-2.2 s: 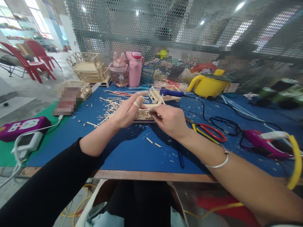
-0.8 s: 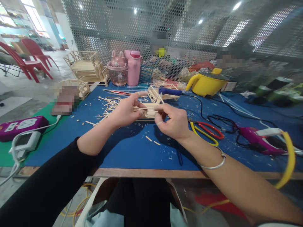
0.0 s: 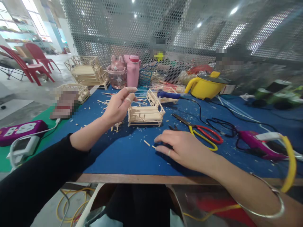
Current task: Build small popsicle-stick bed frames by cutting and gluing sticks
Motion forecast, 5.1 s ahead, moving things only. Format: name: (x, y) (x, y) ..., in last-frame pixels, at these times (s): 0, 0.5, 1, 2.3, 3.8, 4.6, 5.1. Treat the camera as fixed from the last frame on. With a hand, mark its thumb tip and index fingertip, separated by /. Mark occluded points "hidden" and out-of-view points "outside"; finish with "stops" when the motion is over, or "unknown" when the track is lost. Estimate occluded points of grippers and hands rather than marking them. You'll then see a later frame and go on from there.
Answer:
short wooden stick piece: hidden (145, 122) (150, 126) (157, 127) (160, 135) stops
left hand: (134, 95)/(136, 91) (132, 101)/(134, 96) (133, 102)/(136, 97) (152, 114)/(151, 117) (149, 120)/(145, 115) (131, 113)/(139, 99) (131, 114)/(140, 99)
right hand: (156, 143)/(155, 141) (144, 121)/(147, 122) (153, 126)/(153, 128) (159, 123)/(161, 126) (146, 126)/(147, 119) (146, 117)/(143, 116) (148, 119)/(142, 115)

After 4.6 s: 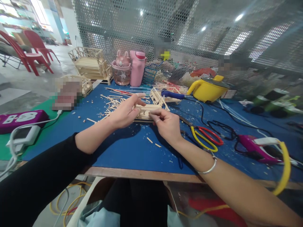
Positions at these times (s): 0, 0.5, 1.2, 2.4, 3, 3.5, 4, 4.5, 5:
short wooden stick piece: (158, 146) (158, 146) (158, 146) (158, 146) (158, 146) (158, 146) (158, 146) (158, 121) (152, 114)
left hand: (136, 109)/(146, 95) (136, 110)/(146, 96) (141, 114)/(152, 98) (142, 115)/(155, 96) (140, 113)/(152, 96) (133, 94)/(132, 80) (130, 93)/(130, 80) (136, 100)/(139, 89) (137, 115)/(147, 95)
right hand: (151, 115)/(148, 114) (153, 116)/(147, 113) (155, 120)/(147, 112) (172, 115)/(161, 106) (179, 108)/(175, 98) (174, 116)/(170, 118) (166, 137)/(164, 136) (161, 123)/(159, 124) (153, 113)/(152, 115)

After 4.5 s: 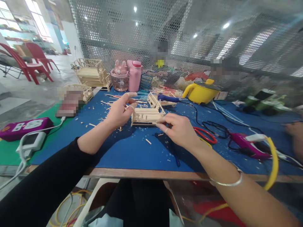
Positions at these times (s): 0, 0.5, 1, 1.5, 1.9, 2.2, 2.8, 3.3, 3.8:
short wooden stick piece: (155, 124) (149, 118) (147, 117) (147, 117) hidden hidden hidden hidden hidden
left hand: (134, 106)/(136, 95) (136, 118)/(144, 101) (138, 119)/(144, 99) (142, 117)/(144, 99) stops
right hand: (158, 125)/(156, 126) (150, 117)/(150, 118) (149, 117)/(149, 118) (148, 117)/(148, 118) (151, 117)/(148, 115) (158, 119)/(152, 117) (151, 119)/(148, 118) (153, 116)/(146, 102) (150, 116)/(147, 102)

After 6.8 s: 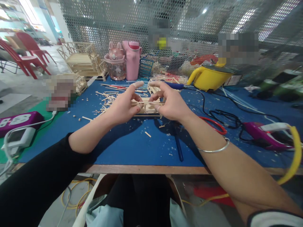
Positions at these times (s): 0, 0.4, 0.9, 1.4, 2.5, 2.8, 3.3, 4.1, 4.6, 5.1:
scissors with red and yellow handles: (212, 125) (212, 125) (212, 125) (212, 125) (212, 125) (212, 125) (212, 125) (212, 125) (203, 125) (207, 122)
short wooden stick piece: hidden hidden hidden hidden hidden hidden hidden (153, 135) (150, 132) (148, 129)
left hand: (140, 106)/(142, 83) (140, 106)/(143, 83) (139, 106)/(143, 83) (140, 105)/(143, 84) (124, 86)/(127, 84) (115, 81)/(118, 78) (138, 133)/(139, 130) (153, 138)/(155, 138) (149, 136)/(149, 137) (147, 132)/(147, 133)
right hand: (154, 107)/(147, 85) (156, 106)/(155, 106) (150, 107)/(149, 109) (149, 107)/(149, 108) (147, 121)/(144, 121) (146, 122)/(142, 122) (155, 124)/(146, 122) (156, 138)/(153, 137) (197, 124)/(195, 117) (203, 126)/(199, 115)

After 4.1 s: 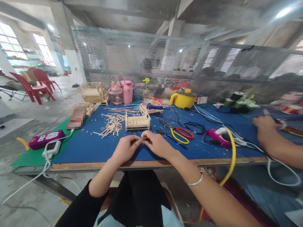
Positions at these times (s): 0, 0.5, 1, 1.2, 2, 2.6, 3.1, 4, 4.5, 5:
scissors with red and yellow handles: (177, 133) (177, 133) (178, 131) (179, 132) (158, 152) (158, 153) (158, 154) (162, 143) (159, 139) (175, 133)
short wooden stick piece: (141, 139) (139, 138) (137, 135) (137, 134) (145, 136) (145, 139) (145, 140) (146, 140) (146, 147) (141, 132)
left hand: (141, 141)/(143, 142) (138, 140)/(139, 142) (136, 137)/(137, 139) (137, 136)/(138, 136) (144, 138)/(146, 140) (143, 141)/(147, 143) (143, 143)/(146, 145) (144, 143)/(146, 144) (146, 146)/(144, 136) (135, 139)/(135, 146)
right hand: (143, 141)/(141, 141) (174, 133)/(173, 128) (176, 134)/(174, 127) (171, 141)/(169, 130) (146, 159)/(146, 144) (147, 164)/(145, 143) (147, 161)/(146, 145) (150, 143)/(152, 137) (146, 138)/(149, 132) (168, 133)/(174, 127)

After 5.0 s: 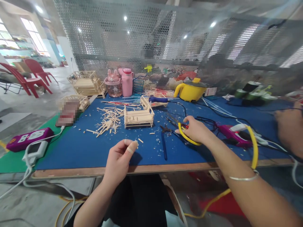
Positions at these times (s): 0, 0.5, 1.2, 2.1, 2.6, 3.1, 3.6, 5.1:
scissors with red and yellow handles: (184, 130) (176, 127) stops
short wooden stick piece: (143, 132) (136, 115) (143, 113) hidden hidden hidden hidden hidden
left hand: (136, 141)/(135, 149) (134, 113)/(134, 121) (134, 95)/(137, 98) (132, 120)/(136, 102) (134, 118)/(136, 102) (133, 118)/(136, 102) (133, 119)/(137, 103) (129, 119)/(135, 102)
right hand: (174, 130)/(182, 123) (138, 117)/(139, 113) (143, 112)/(143, 114) (138, 119)/(139, 120) (145, 123)/(143, 124) (139, 120)/(137, 118) (139, 119)/(138, 118) (137, 120)/(136, 120)

